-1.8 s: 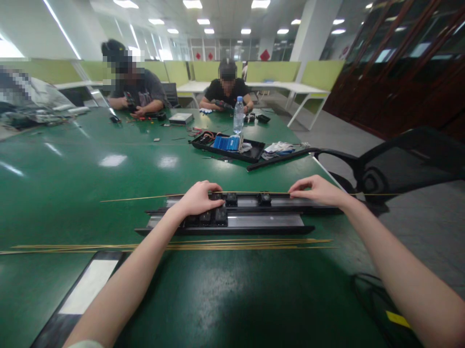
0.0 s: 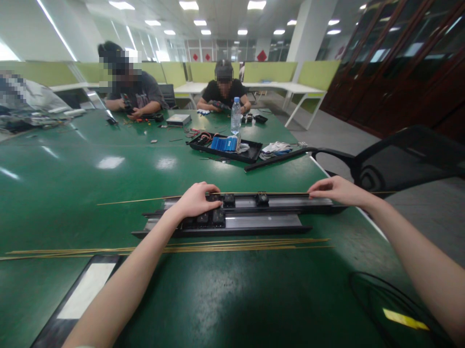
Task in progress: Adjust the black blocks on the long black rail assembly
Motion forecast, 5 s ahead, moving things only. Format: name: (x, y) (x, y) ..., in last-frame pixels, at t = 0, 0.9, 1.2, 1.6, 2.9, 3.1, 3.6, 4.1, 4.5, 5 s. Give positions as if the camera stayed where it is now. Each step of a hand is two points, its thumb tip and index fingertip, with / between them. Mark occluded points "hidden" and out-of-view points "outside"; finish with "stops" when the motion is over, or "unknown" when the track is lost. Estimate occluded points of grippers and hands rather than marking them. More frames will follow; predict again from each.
right hand: (310, 195)/(308, 196) (327, 194)/(324, 194) (331, 195)/(327, 194) (337, 194)/(333, 194) (320, 187)/(322, 188) (297, 191)/(294, 188) (270, 193)/(267, 194) stops

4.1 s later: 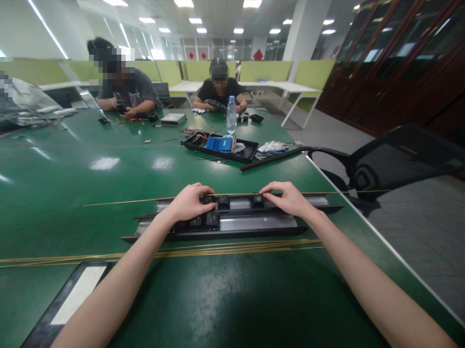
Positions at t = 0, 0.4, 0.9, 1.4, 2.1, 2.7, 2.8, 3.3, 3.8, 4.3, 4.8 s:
right hand: (265, 194)/(261, 196) (265, 194)/(261, 196) (267, 194)/(263, 195) (268, 195)/(264, 196) (270, 194)/(268, 196) (274, 194)/(271, 195) (274, 195)/(272, 196) (277, 195)/(275, 196) (280, 195)/(278, 196) (283, 194)/(282, 196) (288, 195)/(287, 196)

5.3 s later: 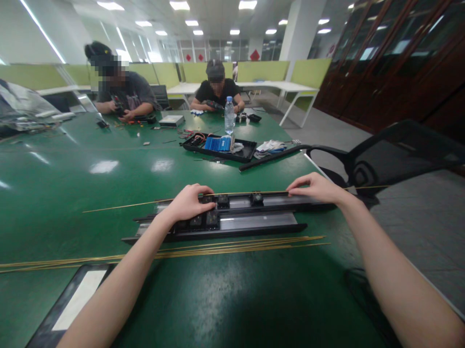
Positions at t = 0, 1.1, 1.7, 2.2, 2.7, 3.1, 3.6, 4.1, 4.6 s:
right hand: (289, 193)/(288, 194) (296, 192)/(292, 193) (298, 192)/(295, 192) (301, 192)/(298, 192) (305, 192)/(301, 192) (308, 192)/(304, 192) (311, 192)/(308, 191) (315, 191)/(313, 191) (308, 183)/(304, 182)

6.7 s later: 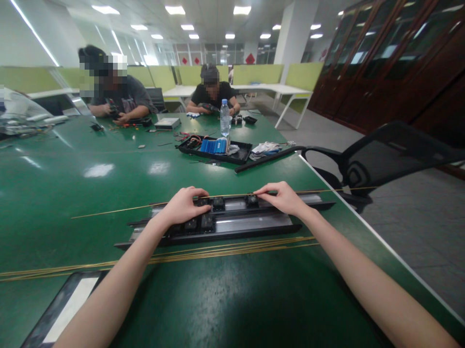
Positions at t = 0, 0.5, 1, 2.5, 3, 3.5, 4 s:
right hand: (259, 195)/(254, 195) (260, 195)/(256, 196) (263, 195)/(259, 196) (270, 194)/(267, 196) (273, 194)/(270, 195) (276, 194)/(273, 195) (278, 194)/(276, 195)

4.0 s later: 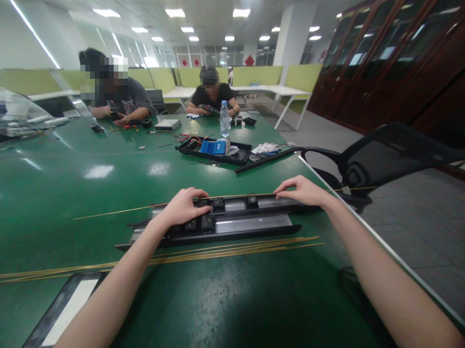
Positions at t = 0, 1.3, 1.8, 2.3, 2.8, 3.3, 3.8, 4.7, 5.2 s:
right hand: (278, 194)/(276, 196) (286, 193)/(285, 194) (291, 194)/(289, 195) (299, 194)/(296, 193) (305, 193)/(302, 192) (307, 194)/(306, 193) (284, 188)/(279, 183) (259, 196)/(254, 197) (259, 195)/(253, 197)

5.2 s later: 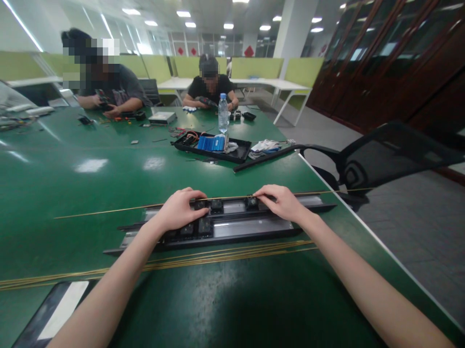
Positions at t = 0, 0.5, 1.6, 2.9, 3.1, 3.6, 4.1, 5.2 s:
right hand: (260, 196)/(254, 199) (260, 196)/(253, 198) (260, 196)/(254, 198) (264, 196)/(258, 197) (265, 196)/(259, 197) (268, 196)/(263, 197) (271, 196)/(267, 198) (277, 196)/(272, 197)

